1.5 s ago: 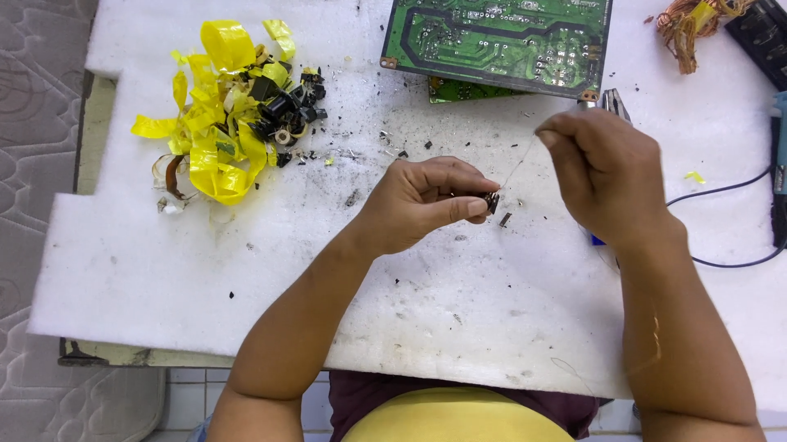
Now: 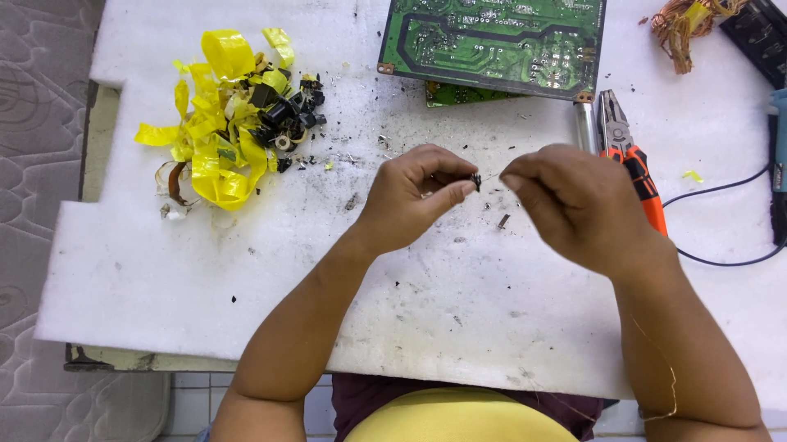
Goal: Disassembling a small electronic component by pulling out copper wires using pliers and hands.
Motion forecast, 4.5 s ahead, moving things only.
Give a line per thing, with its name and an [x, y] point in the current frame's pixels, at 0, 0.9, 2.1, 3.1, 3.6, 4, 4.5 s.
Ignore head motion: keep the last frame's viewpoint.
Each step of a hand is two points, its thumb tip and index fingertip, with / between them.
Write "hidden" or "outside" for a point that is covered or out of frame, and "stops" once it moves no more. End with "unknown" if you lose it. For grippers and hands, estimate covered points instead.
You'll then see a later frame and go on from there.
small black coil component: [475, 182] [466, 166] [483, 194] [469, 164] [475, 178] [470, 172] [475, 181]
thin copper wire strand: [496, 178] [539, 268] [590, 289] [550, 293] [537, 282] [596, 299] [530, 291]
left hand: [469, 185]/[473, 169] [459, 165]/[460, 154] [475, 198]/[485, 182] [460, 163]/[459, 154] [466, 177]/[472, 164] [467, 175]/[468, 163] [469, 182]/[474, 170]
right hand: [508, 178]/[504, 171] [477, 181]/[476, 180] [534, 143]/[531, 138] [473, 192]/[474, 193] [487, 175]/[480, 175] [514, 185]/[506, 179] [496, 179]/[471, 151]

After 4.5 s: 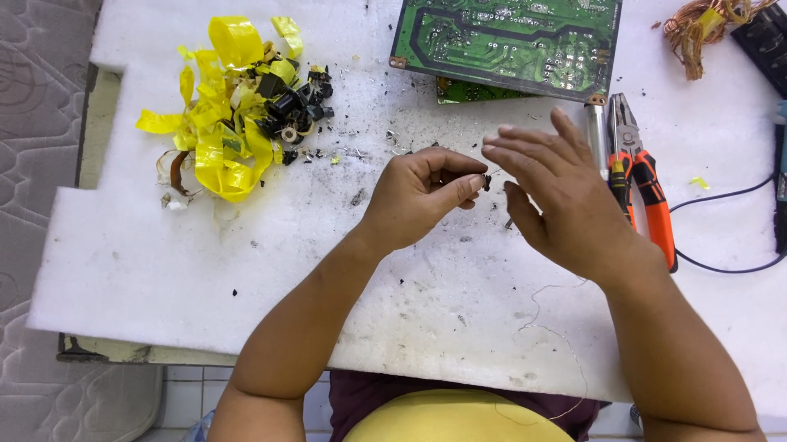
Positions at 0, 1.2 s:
thin copper wire strand: [539, 295] [561, 237]
right hand: [507, 181]/[484, 151] [528, 164]/[527, 163]

